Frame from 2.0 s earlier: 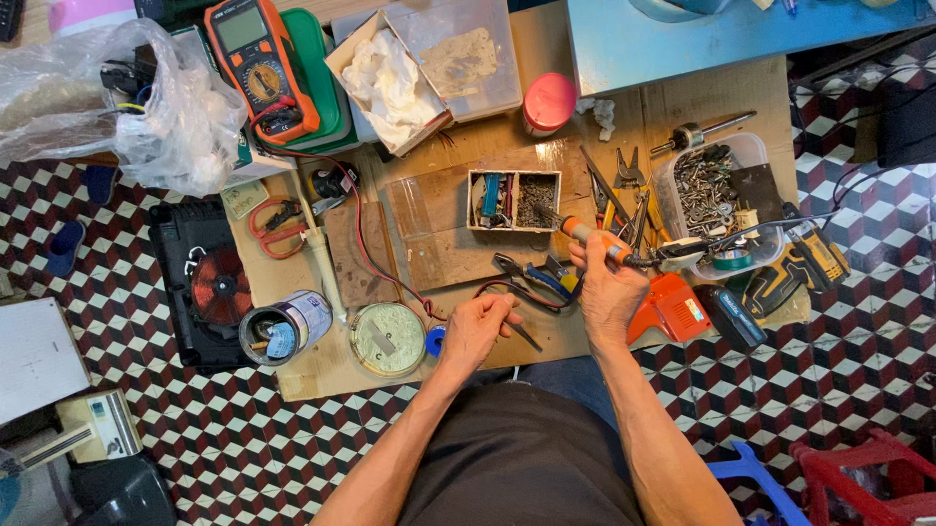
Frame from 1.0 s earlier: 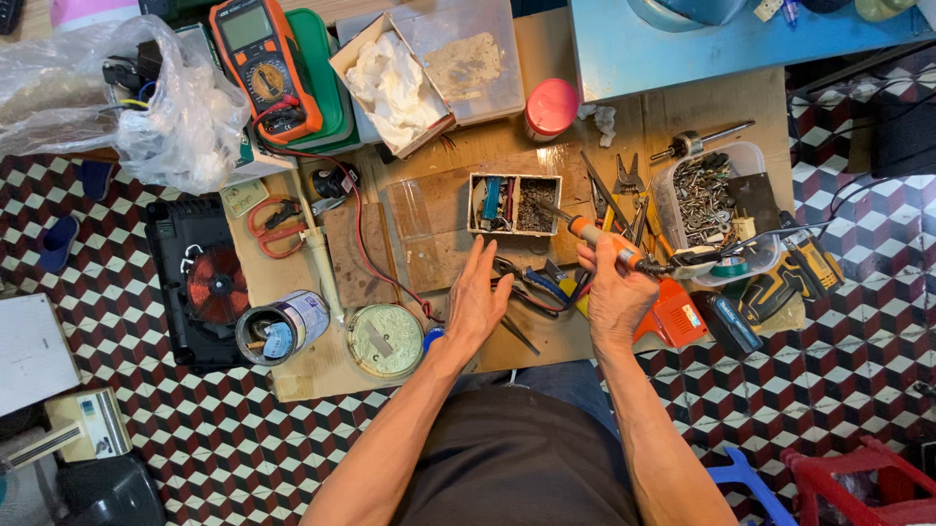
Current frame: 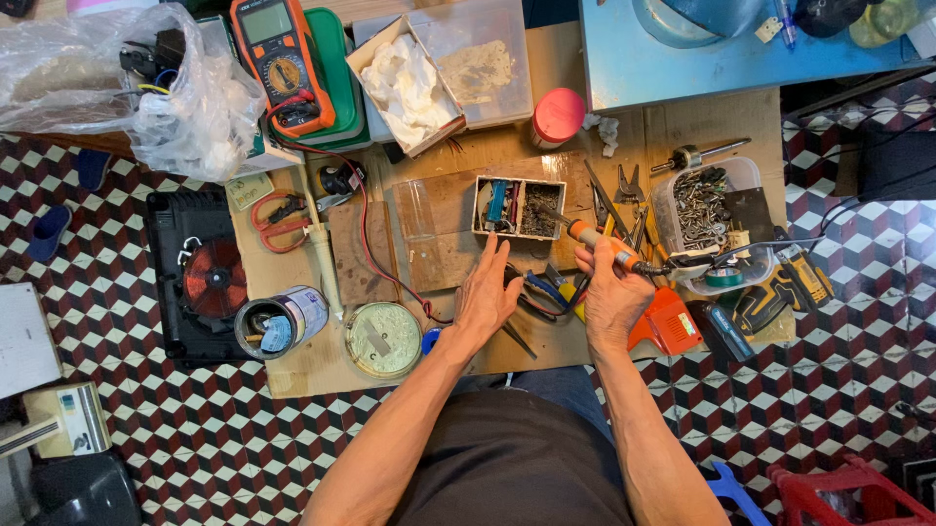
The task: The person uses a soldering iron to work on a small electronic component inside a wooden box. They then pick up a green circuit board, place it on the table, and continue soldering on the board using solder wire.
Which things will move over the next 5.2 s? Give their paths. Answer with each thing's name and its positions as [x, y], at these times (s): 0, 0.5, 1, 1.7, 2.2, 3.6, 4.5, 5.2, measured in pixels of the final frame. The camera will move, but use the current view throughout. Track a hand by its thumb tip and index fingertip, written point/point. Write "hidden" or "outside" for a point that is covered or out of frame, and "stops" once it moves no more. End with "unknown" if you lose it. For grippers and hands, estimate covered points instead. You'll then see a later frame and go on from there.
orange and grey soldering iron: [591, 237] [594, 235] [589, 236] [621, 258] [624, 253] [593, 240] [605, 239] [600, 243]
left hand: [521, 283]/[504, 242] [519, 282]/[503, 242] [519, 282]/[504, 243] [568, 232]/[574, 223] [558, 237]/[569, 239] [482, 237]/[475, 226] stops
right hand: [603, 241]/[600, 235] [605, 238]/[602, 232] [600, 238]/[596, 234] [658, 269]/[643, 267] [664, 267]/[648, 263] [604, 241]/[602, 235] [618, 241]/[610, 238] [613, 241]/[606, 238]

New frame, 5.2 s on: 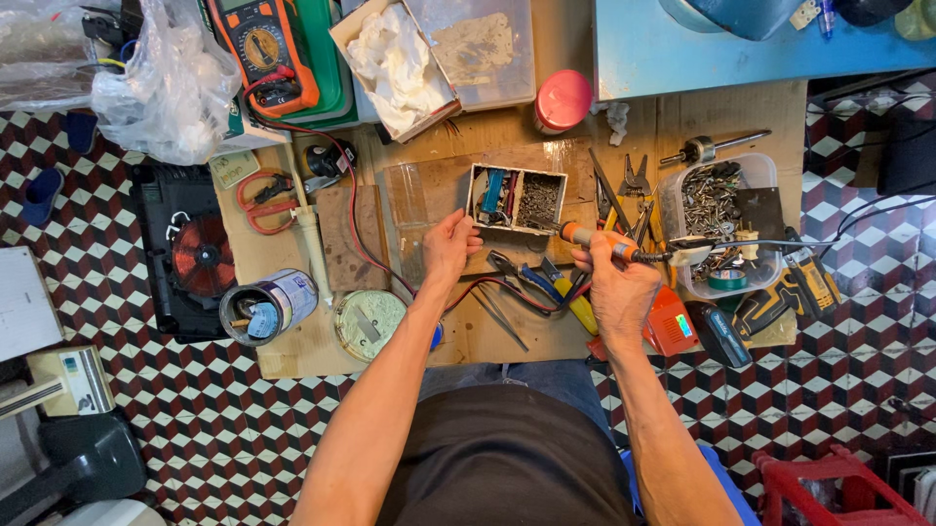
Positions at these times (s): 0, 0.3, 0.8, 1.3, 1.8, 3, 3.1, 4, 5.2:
orange and grey soldering iron: [585, 237] [585, 238] [582, 238] [583, 239] [584, 239] [590, 234] [590, 234] [598, 224] [596, 213]
left hand: [468, 219]/[461, 210] [467, 219]/[460, 210] [467, 219]/[461, 210] [468, 220]/[462, 211] [469, 220]/[462, 211] [467, 218]/[458, 209] [466, 217]/[458, 209] [483, 220]/[463, 220] [487, 223]/[455, 190]
right hand: [598, 236]/[592, 231] [598, 237]/[593, 230] [597, 239]/[592, 231] [599, 239]/[592, 233] [602, 238]/[596, 233] [608, 231]/[598, 228] [609, 229]/[598, 228] [623, 224]/[616, 217] [615, 214]/[609, 210]

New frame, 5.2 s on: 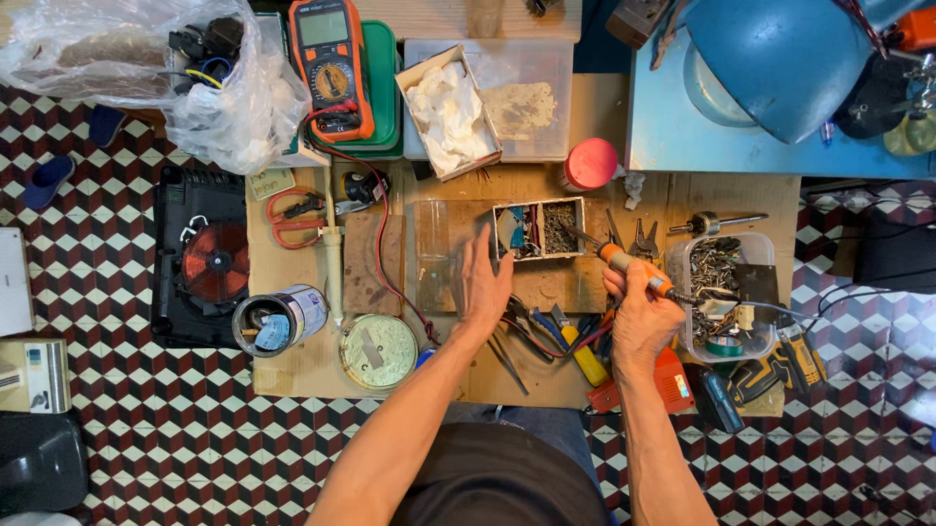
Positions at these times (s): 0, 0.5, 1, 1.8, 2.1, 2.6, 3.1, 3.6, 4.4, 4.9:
orange and grey soldering iron: [619, 260] [621, 268] [628, 260] [637, 254] [639, 253] [637, 255] [630, 249] [633, 254] [638, 254] [643, 251]
small two-compartment wooden box: [538, 231] [542, 232] [562, 240] [547, 238] [558, 236] [566, 241] stops
left hand: [510, 257]/[484, 224] [526, 269]/[518, 195] [551, 244]/[534, 214] [528, 207]/[530, 209] [547, 217]/[548, 210] [541, 221]/[542, 224] [537, 229]/[542, 219] [534, 232]/[538, 222] [637, 159]/[629, 140] [679, 84]/[675, 81]
right hand: [638, 263]/[631, 258] [640, 271]/[634, 265] [644, 263]/[637, 259] [648, 257]/[641, 250] [649, 257]/[643, 250] [650, 259]/[644, 251] [648, 252]/[637, 247] [649, 258]/[642, 252] [652, 256]/[643, 250] [657, 254]/[648, 247]

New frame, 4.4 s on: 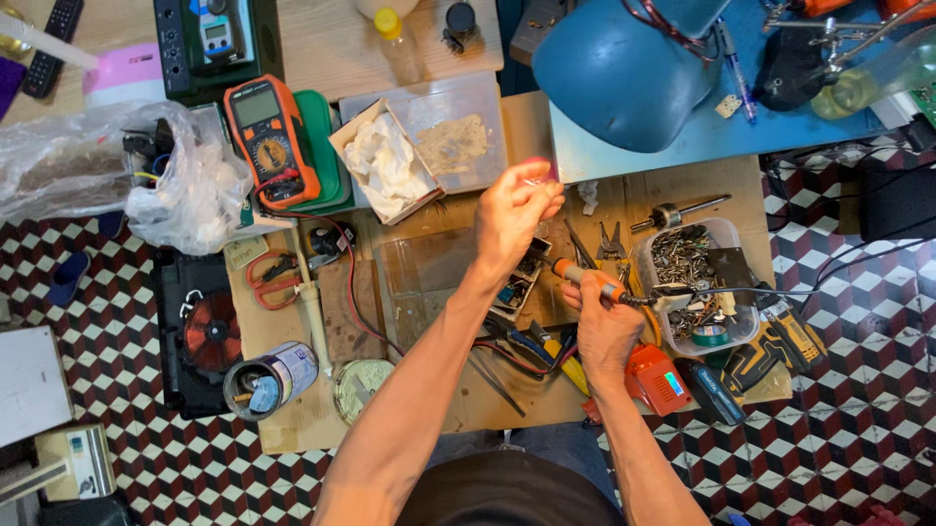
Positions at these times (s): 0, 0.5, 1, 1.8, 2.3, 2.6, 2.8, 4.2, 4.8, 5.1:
orange and grey soldering iron: [578, 275] [584, 270] [579, 276] [558, 291] [556, 288] [556, 288] [556, 291] [602, 306] [629, 324] [634, 325]
left hand: [551, 189]/[545, 170] [580, 112]/[578, 109] [447, 276]/[443, 286] [520, 335]/[460, 275] [517, 329]/[466, 272] [517, 329]/[468, 272] [517, 329]/[468, 272] [514, 337]/[464, 275] [503, 345]/[450, 287] [502, 347]/[450, 290]
right hand: [589, 275]/[584, 270] [594, 273]/[588, 266] [593, 277]/[588, 270] [570, 293]/[569, 287] [567, 290]/[566, 284] [567, 290]/[565, 285] [563, 293]/[566, 285] [643, 315]/[631, 312] [679, 337]/[660, 328] [684, 341]/[665, 329]

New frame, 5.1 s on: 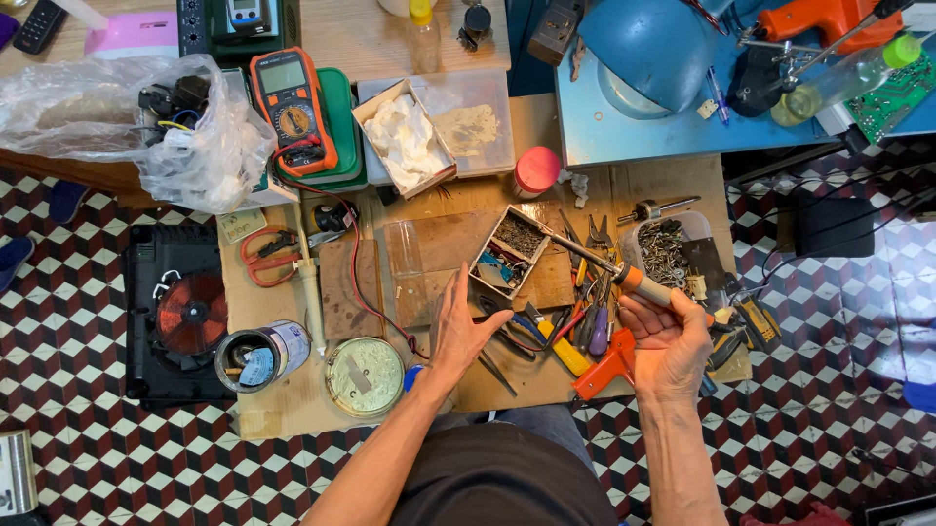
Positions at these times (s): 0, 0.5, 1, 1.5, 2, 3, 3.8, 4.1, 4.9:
orange and grey soldering iron: [638, 282] [626, 138] [613, 127] [608, 118] stops
green circuit board: [892, 98] [892, 98] [892, 98] [892, 98] [892, 98] [892, 98] [892, 98] [892, 98] [924, 84]
left hand: [508, 315]/[460, 261] [511, 294]/[458, 249] [530, 280]/[480, 236] [516, 265]/[508, 261] [664, 275]/[689, 281] [765, 392]/[758, 386] outside outside [919, 130]/outside
right hand: [681, 294]/[662, 288] [662, 135]/[641, 145] [639, 120]/[613, 151] [607, 183]/[586, 206] [719, 289]/[700, 264] [860, 416]/[835, 406] outside outside outside

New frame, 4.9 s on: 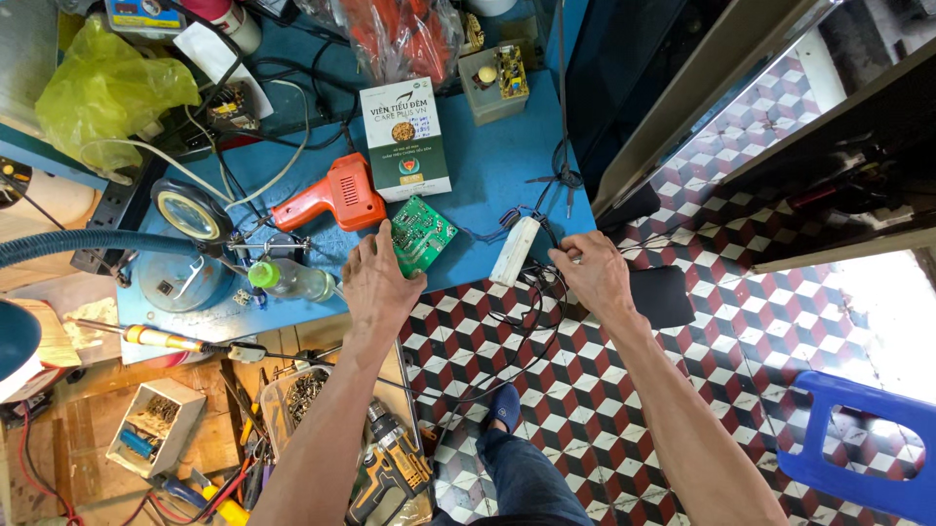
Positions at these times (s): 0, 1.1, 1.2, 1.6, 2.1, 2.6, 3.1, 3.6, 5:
green circuit board: [415, 235] [422, 223] [424, 221] [433, 223] [477, 331] outside outside outside outside
black power cord: [559, 251] [573, 248] [577, 250] [600, 264] [716, 432] outside outside outside [275, 368]
left hand: [420, 278]/[383, 221] [425, 270]/[387, 213] [428, 266]/[388, 208] [438, 270]/[388, 213] [471, 395]/[405, 325] outside outside outside outside
right hand: [554, 255]/[563, 247] [574, 260]/[580, 257] [576, 259]/[581, 256] [599, 274]/[601, 271] [713, 439]/[716, 437] outside outside outside [273, 375]/[281, 359]

